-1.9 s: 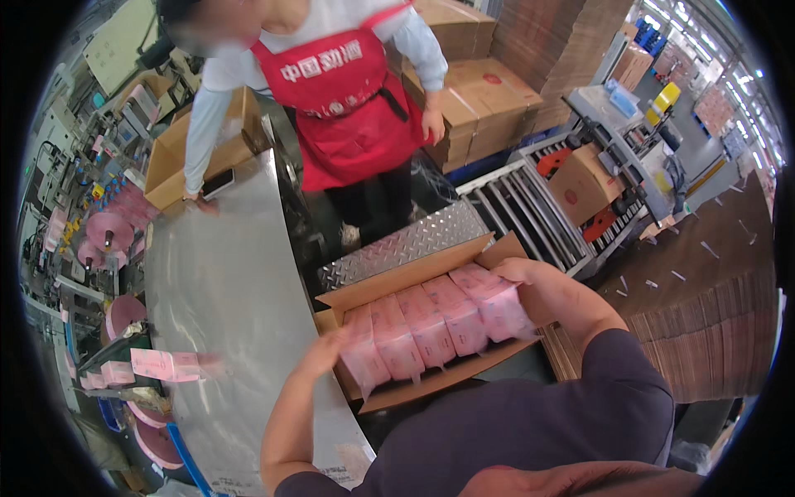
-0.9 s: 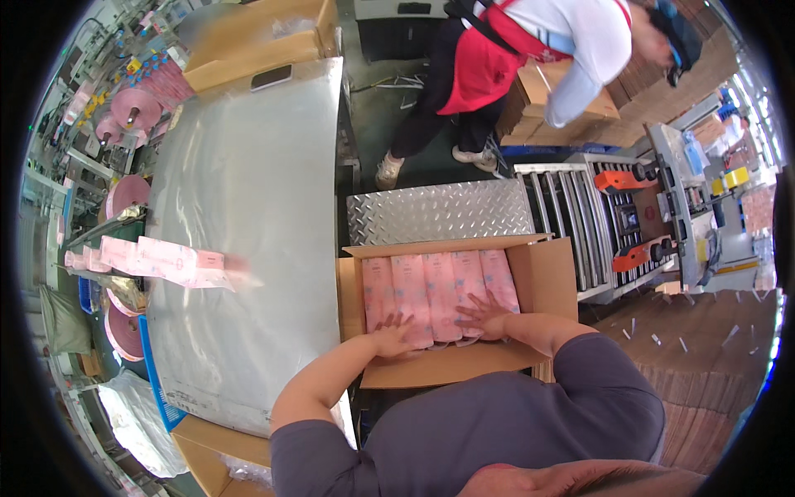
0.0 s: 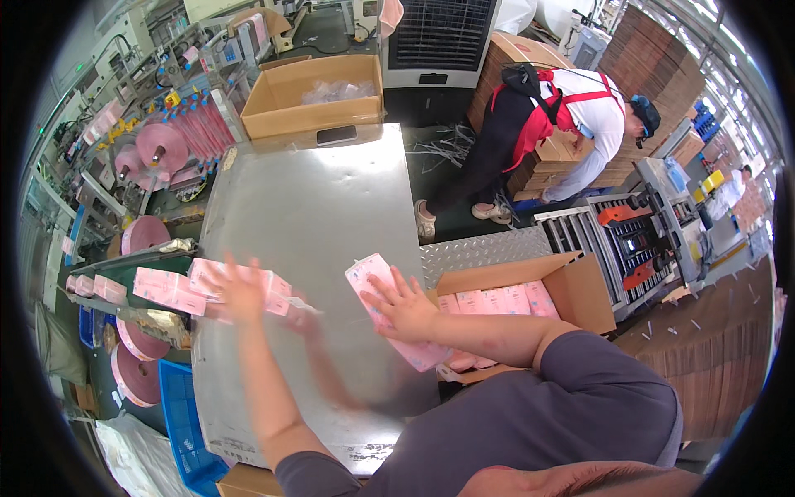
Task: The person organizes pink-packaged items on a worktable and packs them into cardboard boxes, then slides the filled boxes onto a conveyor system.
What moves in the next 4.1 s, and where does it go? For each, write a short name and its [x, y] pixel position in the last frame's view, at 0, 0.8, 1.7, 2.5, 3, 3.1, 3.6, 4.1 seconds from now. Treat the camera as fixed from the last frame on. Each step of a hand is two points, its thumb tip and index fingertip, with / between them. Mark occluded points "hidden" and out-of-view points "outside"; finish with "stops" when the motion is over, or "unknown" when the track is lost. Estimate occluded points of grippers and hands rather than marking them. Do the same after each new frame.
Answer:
pink tissue pack: [394, 311] [361, 304] [362, 280] [339, 300] [392, 291] [399, 289] [628, 250] [597, 282]
pink tissue pack: [242, 288] [345, 331] [359, 316] [358, 322] [368, 320] [371, 320] [560, 289] [547, 309]
pink tissue pack: [168, 290] [204, 304] [323, 338] [323, 338] [329, 340] [332, 339] [506, 314] [519, 317]
pink tissue pack: [109, 290] [109, 290] [239, 305] [286, 357] [290, 352] [294, 354] [460, 334] [499, 320]
pink tissue pack: [84, 286] [84, 286] [84, 286] [194, 315] [254, 349] [261, 353] [549, 283] [541, 289]
left hand: [257, 264]/[227, 256] [227, 282]/[208, 272] [277, 325]/[263, 310] [226, 300]/[216, 293] [227, 365]/[220, 360] [237, 365]/[233, 361] [343, 338]/[342, 322] [484, 334]/[461, 306]
right hand: [380, 328]/[366, 292] [361, 323]/[348, 290] [364, 339]/[346, 303] [387, 316]/[371, 278] [409, 276]/[393, 281] [408, 276]/[391, 285] [582, 223]/[555, 236] [561, 295]/[561, 296]

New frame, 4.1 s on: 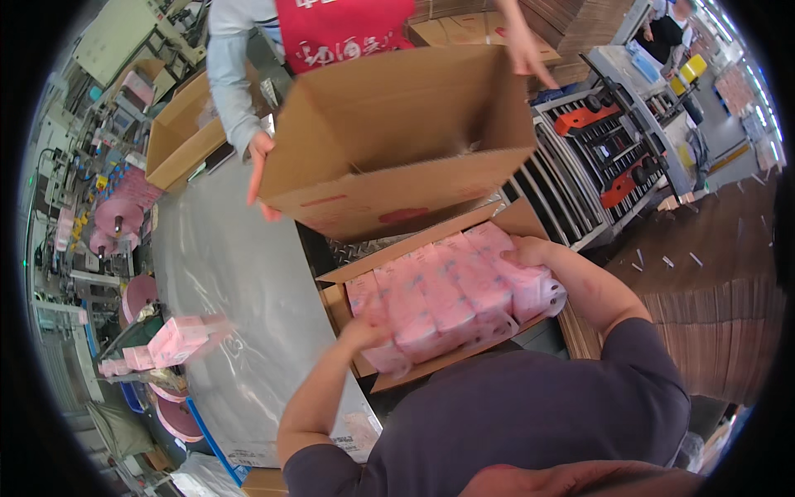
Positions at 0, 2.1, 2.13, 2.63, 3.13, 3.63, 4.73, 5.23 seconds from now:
cardboard box: [435, 301] [495, 267] [502, 269] [579, 217] [636, 141] [658, 157] hidden hidden
cardboard box: hidden hidden hidden hidden hidden hidden [639, 268] [493, 307]
left hand: [396, 326]/[374, 294] [422, 291]/[378, 278] [415, 292]/[376, 280] [469, 273]/[444, 274] [543, 187]/[528, 181] [506, 276]/[500, 276] [448, 345]/[427, 326] [410, 341]/[380, 334]
right hand: [502, 256]/[508, 252] [522, 262]/[530, 235] [521, 271]/[529, 244] [534, 244]/[530, 223] [594, 162]/[591, 149] [652, 232]/[663, 218] [749, 228]/[750, 208] [565, 265]/[565, 253]

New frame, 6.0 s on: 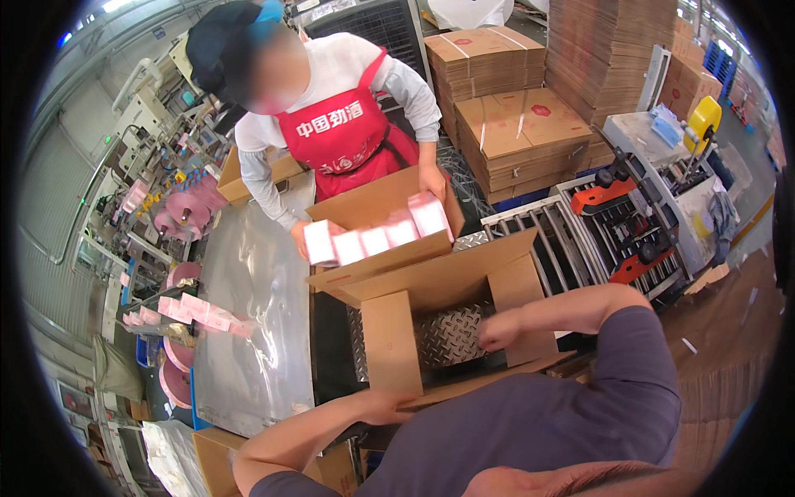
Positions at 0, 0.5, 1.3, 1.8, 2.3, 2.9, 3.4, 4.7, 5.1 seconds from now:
cardboard box: [447, 326] [441, 326] [448, 326] [444, 331] [428, 333] [417, 314] [427, 307] [427, 322] [415, 330]
small clear plastic bag: hidden hidden hidden hidden hidden hidden hidden [273, 409] [382, 359]
left hand: [413, 413]/[419, 386] [417, 343]/[395, 314] [359, 325]/[370, 329] [370, 333]/[374, 329] [359, 350]/[342, 347] [298, 389]/[301, 384] [296, 472]/[282, 480] [269, 411]/[269, 405] [379, 359]/[375, 339]
right hand: [488, 348]/[485, 343] [482, 300]/[474, 268] [392, 334]/[392, 310] [548, 305]/[565, 300] [542, 291]/[546, 298] [490, 334]/[497, 308] [512, 326]/[514, 312] [501, 333]/[505, 323] [485, 341]/[495, 321]

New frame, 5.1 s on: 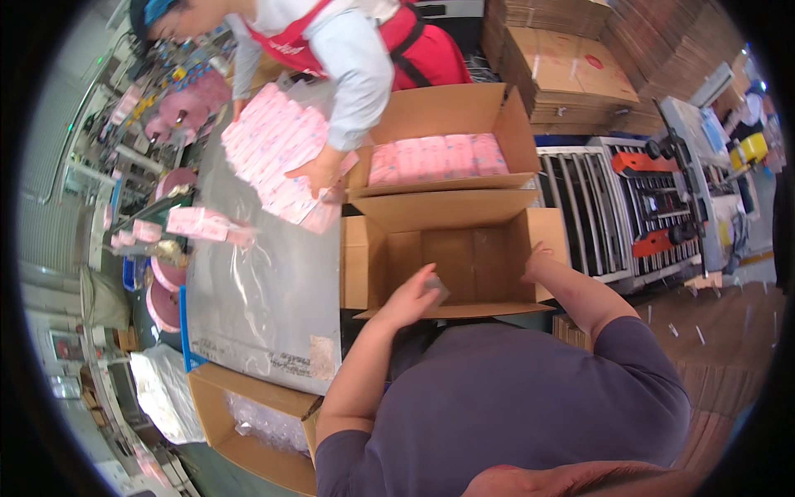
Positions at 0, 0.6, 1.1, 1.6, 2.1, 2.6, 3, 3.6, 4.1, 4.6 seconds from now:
cardboard box: [453, 255] [453, 261] [458, 260] [382, 244] stops
small clear plastic bag: [435, 290] [318, 318] [241, 420] hidden hidden hidden hidden hidden hidden hidden
pink tissue pack: [199, 224] [199, 224] [199, 224] [199, 224] [258, 221] [251, 195] [254, 195] [258, 195] [273, 223] [274, 220]
pink tissue pack: [147, 231] [147, 231] [147, 231] [147, 231] [192, 215] [249, 215] [249, 215] [256, 213] [283, 247] [285, 246]
pink tissue pack: [124, 237] [124, 237] [124, 237] [124, 237] [124, 237] [164, 230] [206, 232] [239, 238] [259, 268] [266, 267]
pink tissue pack: hidden hidden [116, 238] [116, 238] [116, 238] [116, 238] [116, 238] [196, 246] [222, 279] [244, 284]
pink tissue pack: hidden hidden hidden [93, 245] [93, 245] [93, 245] [93, 245] [93, 245] [93, 245] [168, 227]
left hand: [433, 290]/[427, 264] [321, 316]/[310, 305] [254, 411]/[247, 412] [229, 306]/[216, 298] [225, 206]/[214, 199] [203, 195]/[195, 197] [244, 219]/[226, 204] [243, 251]/[232, 243] [262, 284]/[236, 261] [205, 221]/[203, 217]
right hand: [524, 280]/[534, 260] [533, 282]/[547, 245] [544, 282]/[546, 268] [286, 245]/[269, 220] [292, 238]/[283, 205] [270, 222]/[272, 189] unknown

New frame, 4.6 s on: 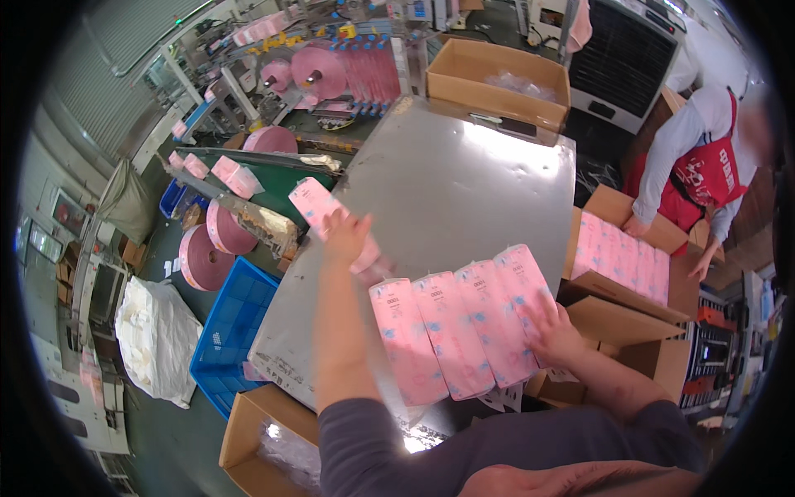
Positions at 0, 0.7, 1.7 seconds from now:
pink tissue pack: [528, 298] [540, 303] [641, 382]
pink tissue pack: [493, 321] [491, 323] [608, 380]
pink tissue pack: [452, 333] [448, 336] [586, 375]
pink tissue pack: [407, 342] [407, 343] [568, 370]
pink tissue pack: [333, 224] [399, 351] [606, 362]
left hand: [364, 232]/[355, 223] [339, 351]/[373, 329] [545, 390]/[558, 363]
right hand: [525, 340]/[527, 304] [539, 286]/[513, 293] [613, 389]/[615, 373]

